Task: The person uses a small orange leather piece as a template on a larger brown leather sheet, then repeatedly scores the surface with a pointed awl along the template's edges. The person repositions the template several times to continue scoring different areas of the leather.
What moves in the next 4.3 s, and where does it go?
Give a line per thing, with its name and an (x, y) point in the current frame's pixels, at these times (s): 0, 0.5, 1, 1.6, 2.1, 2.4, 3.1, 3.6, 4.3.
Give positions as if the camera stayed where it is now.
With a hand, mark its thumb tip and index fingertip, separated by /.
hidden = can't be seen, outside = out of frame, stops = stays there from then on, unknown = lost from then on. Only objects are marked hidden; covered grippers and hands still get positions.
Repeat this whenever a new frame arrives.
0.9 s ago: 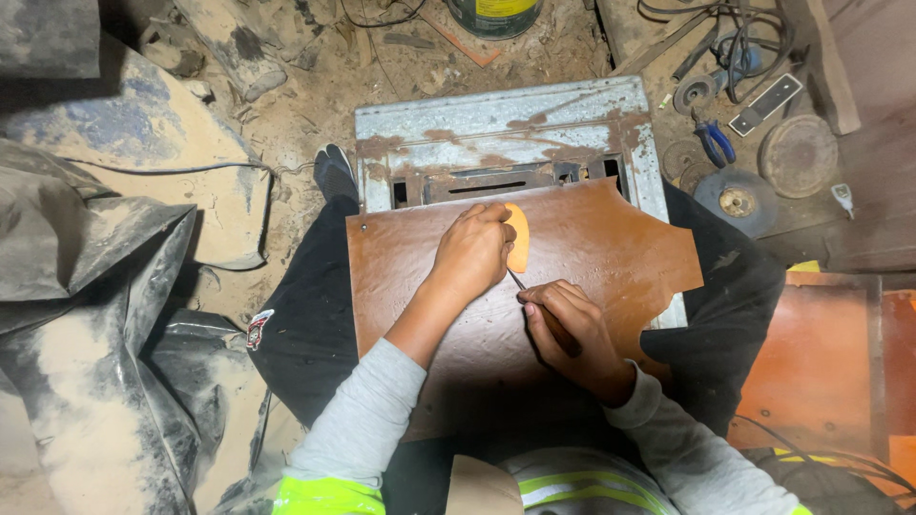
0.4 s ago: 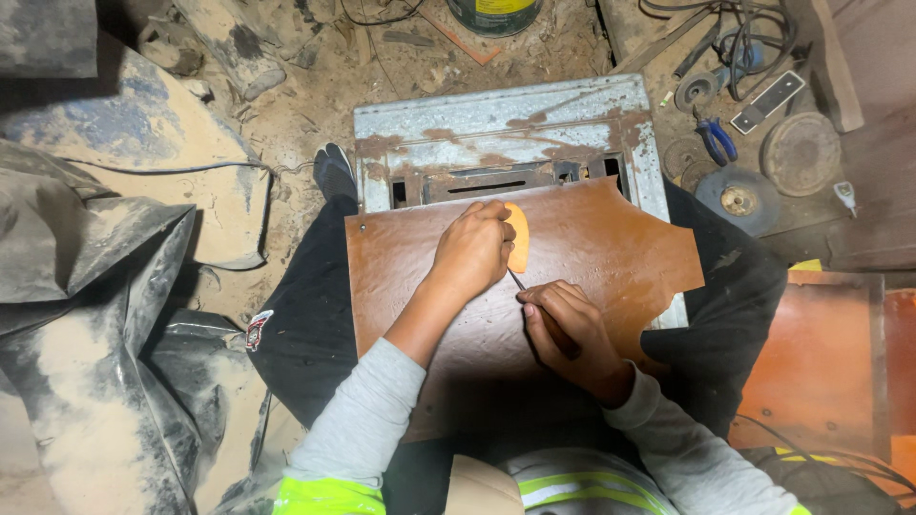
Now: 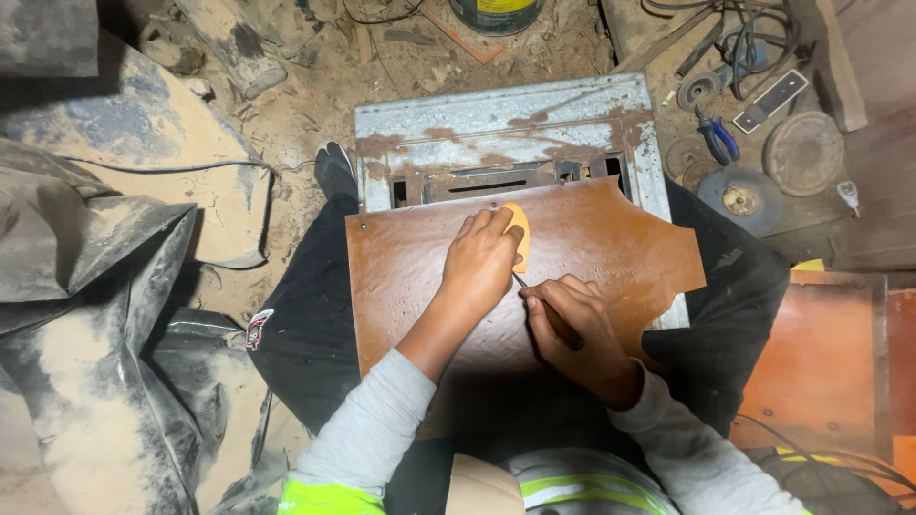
small orange leather template: (518, 237) (512, 221) (505, 214) (505, 216) (510, 230) (506, 233) (503, 235) (502, 250) (512, 224)
wooden-handled awl: (551, 313) (630, 232) (514, 146) (514, 120) (542, 163) (521, 190) (513, 190) (497, 223) (663, 233)
left hand: (516, 260)/(517, 241) (509, 259)/(513, 232) (533, 250)/(521, 228) (529, 253)/(519, 235) (519, 265)/(494, 219) (518, 264)/(474, 209) (517, 266)/(475, 211) (516, 263)/(466, 207) (514, 263)/(501, 231)
right hand: (532, 304)/(526, 300) (602, 228)/(599, 214) (490, 166)/(495, 174) (502, 142)/(511, 142) (523, 178)/(529, 183) (503, 213)/(510, 214) (495, 216)/(508, 216) (488, 225)/(484, 222) (646, 206)/(641, 197)

